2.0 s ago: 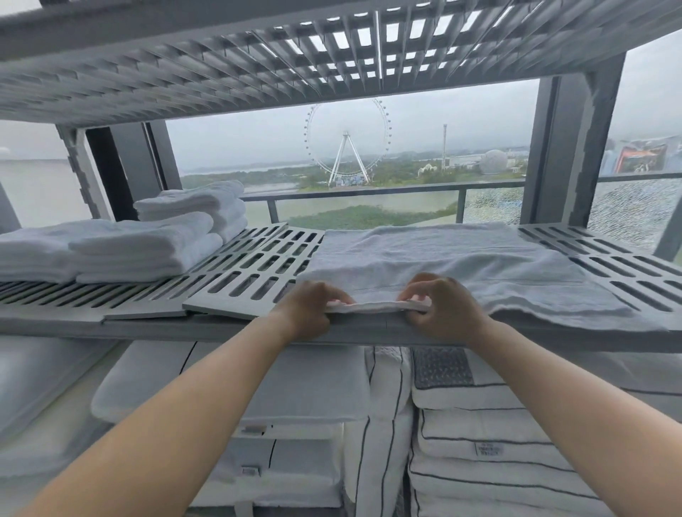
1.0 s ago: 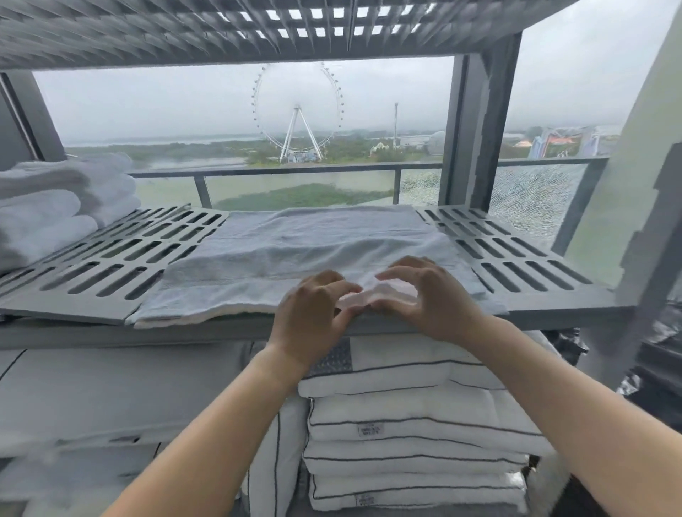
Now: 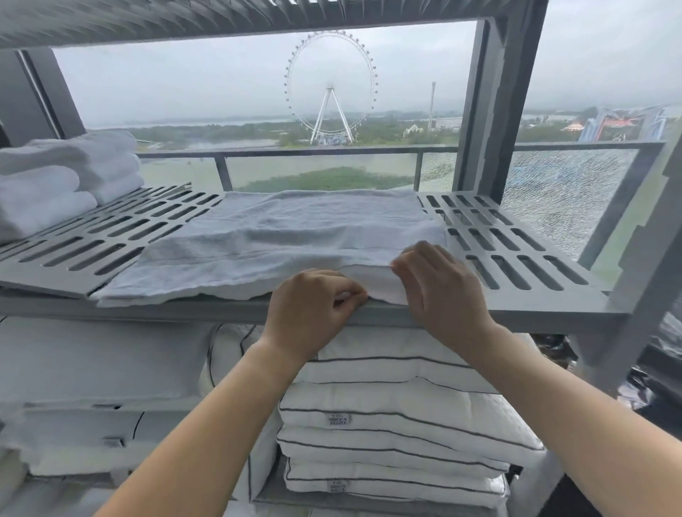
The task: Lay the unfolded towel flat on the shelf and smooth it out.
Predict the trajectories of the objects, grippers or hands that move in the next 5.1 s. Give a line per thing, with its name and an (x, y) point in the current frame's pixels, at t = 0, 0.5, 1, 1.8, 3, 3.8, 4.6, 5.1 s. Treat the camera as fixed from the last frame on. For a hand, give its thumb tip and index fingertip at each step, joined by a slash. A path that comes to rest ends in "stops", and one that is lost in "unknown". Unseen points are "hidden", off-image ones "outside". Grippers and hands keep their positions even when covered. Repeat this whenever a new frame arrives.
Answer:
white towel: (300, 241) (296, 241) (295, 245) (323, 247) (321, 254) (317, 251) (307, 243) (304, 240)
left hand: (370, 294)/(365, 294) (371, 291)/(368, 283) (396, 294)/(391, 285) (421, 287)/(410, 275) (302, 224)/(304, 219) (270, 225)/(252, 218) (274, 213)/(271, 203) (271, 210)/(269, 199)
right hand: (401, 262)/(402, 271) (396, 288)/(397, 290) (391, 292)/(401, 282) (442, 288)/(436, 274) (296, 220)/(291, 217) (272, 217)/(266, 210) (270, 210)/(269, 202) (277, 207)/(276, 199)

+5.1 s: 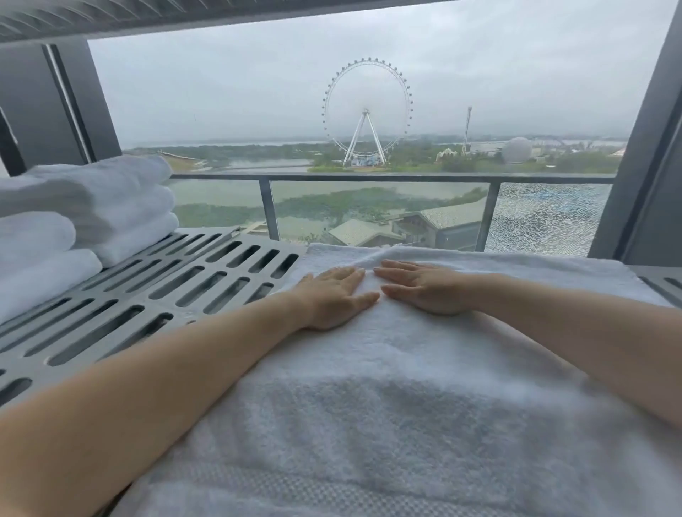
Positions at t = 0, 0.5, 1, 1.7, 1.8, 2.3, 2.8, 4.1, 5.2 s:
white towel: (426, 346) (442, 351) (444, 365) (461, 390) (471, 386) (555, 464) (604, 499) (597, 479) (632, 482)
left hand: (375, 293)/(362, 267) (382, 275)/(376, 256) (405, 276)/(401, 258) (404, 394)/(404, 341) (405, 395)/(405, 342) outside outside outside (212, 479)/(326, 479)
right hand: (382, 287)/(373, 267) (469, 281)/(457, 265) (458, 293)/(439, 271) (474, 411)/(425, 378) (476, 408)/(428, 374) outside outside outside unknown

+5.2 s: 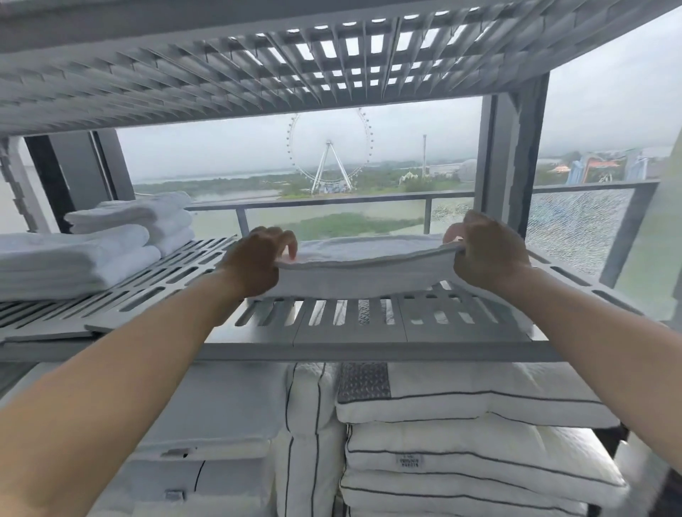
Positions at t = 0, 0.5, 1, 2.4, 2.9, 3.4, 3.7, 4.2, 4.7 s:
white towel: (373, 267) (372, 277) (371, 283) (371, 268) (374, 279) (372, 283) (372, 275) (375, 280) (364, 310)
left hand: (263, 259)/(289, 255) (276, 313)/(281, 302) (271, 326)/(283, 323) (298, 292)/(306, 285) (285, 325)/(293, 317) (362, 320)/(369, 303) (362, 293)/(349, 281) (273, 311)/(280, 303) (244, 329)/(264, 322)
right hand: (469, 245)/(444, 238) (458, 295)/(453, 295) (453, 318)/(446, 308) (425, 283)/(419, 277) (431, 318)/(411, 298) (446, 320)/(421, 298) (472, 281)/(451, 282) (476, 315)/(457, 307) (472, 311)/(456, 307)

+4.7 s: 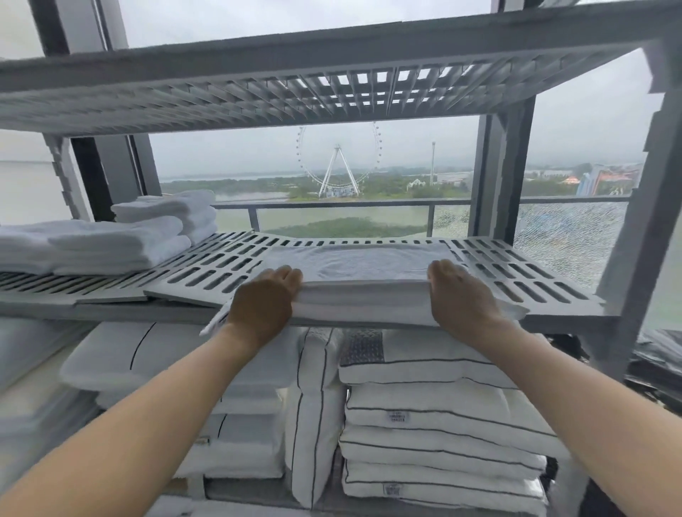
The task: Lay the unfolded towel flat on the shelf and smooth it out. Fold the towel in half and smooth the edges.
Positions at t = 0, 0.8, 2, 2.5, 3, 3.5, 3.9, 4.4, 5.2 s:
white towel: (364, 281) (244, 455) (348, 334) (370, 289) (374, 279) (376, 274) stops
left hand: (275, 291)/(289, 287) (21, 405)/(49, 408) (294, 241)/(304, 238) (330, 243)/(333, 240) (343, 240)/(348, 235) (373, 238)/(372, 234) (378, 248)/(372, 239) (375, 251)/(369, 241) (373, 264)/(367, 253)
right hand: (445, 285)/(434, 282) (320, 350)/(307, 350) (406, 234)/(402, 235) (417, 249)/(412, 246) (405, 235)/(404, 236) (391, 234)/(392, 233) (388, 244)/(388, 241) (397, 243)/(395, 240) (383, 266)/(376, 258)

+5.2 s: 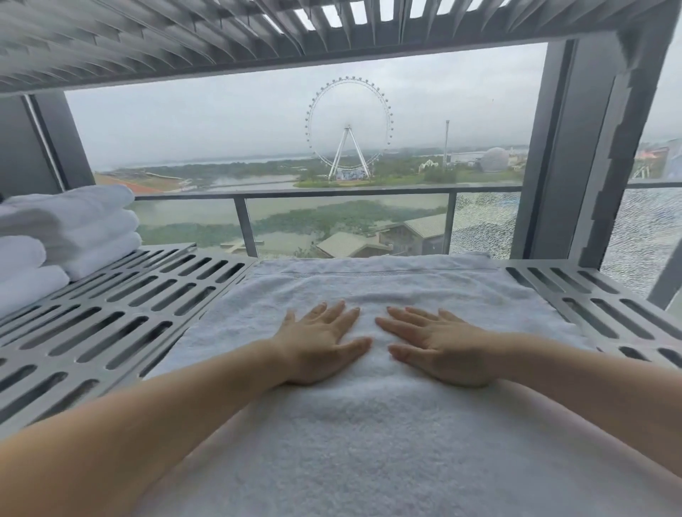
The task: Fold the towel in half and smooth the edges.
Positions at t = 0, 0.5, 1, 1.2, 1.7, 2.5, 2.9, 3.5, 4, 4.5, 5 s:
white towel: (375, 357) (368, 347) (365, 331) (367, 333) (377, 338) (377, 368) (366, 380) (367, 439) (376, 346) (373, 313) (379, 318)
left hand: (367, 340)/(358, 306) (349, 290)/(338, 273) (313, 277)/(294, 263) (312, 273)/(297, 255) (394, 276)/(384, 260) (383, 341)/(374, 310) (300, 412)/(307, 366) outside/(296, 489) (242, 330)/(263, 337) (295, 305)/(296, 308) (406, 301)/(395, 299)
right hand: (387, 347)/(374, 318) (373, 281)/(371, 270) (344, 270)/(342, 262) (354, 272)/(356, 275) (419, 259)/(415, 249) (373, 333)/(367, 311) (371, 408)/(356, 360) outside (485, 318)/(490, 330) (427, 295)/(426, 299) (421, 298)/(421, 299)

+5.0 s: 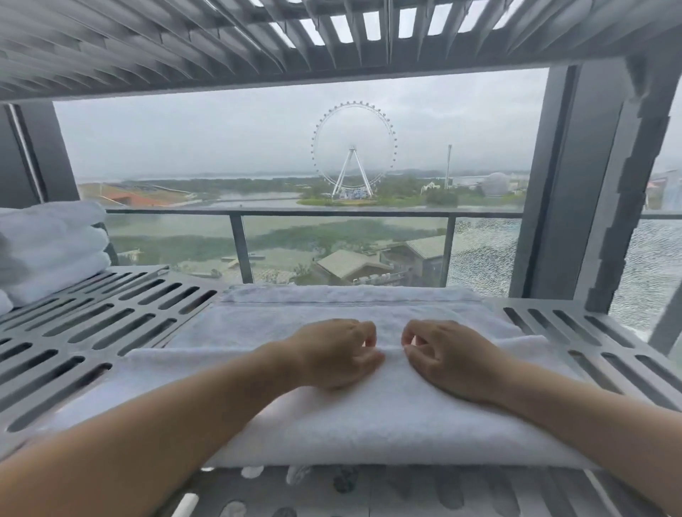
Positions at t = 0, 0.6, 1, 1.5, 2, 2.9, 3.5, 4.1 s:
white towel: (352, 368) (359, 368) (350, 372) (341, 370) (334, 370) (343, 366) (341, 364) (348, 364)
left hand: (384, 349)/(373, 344) (378, 353)/(370, 351) (372, 345)/(359, 345) (285, 348)/(283, 350) (251, 341)/(223, 353) (358, 340)/(354, 339) (364, 398)/(379, 353) (364, 382)/(375, 341)
right hand: (402, 346)/(402, 346) (417, 331)/(459, 359) (416, 337)/(455, 354) (279, 344)/(297, 349) (290, 339)/(304, 340) (396, 340)/(434, 358) (385, 388)/(363, 356) (424, 376)/(394, 348)

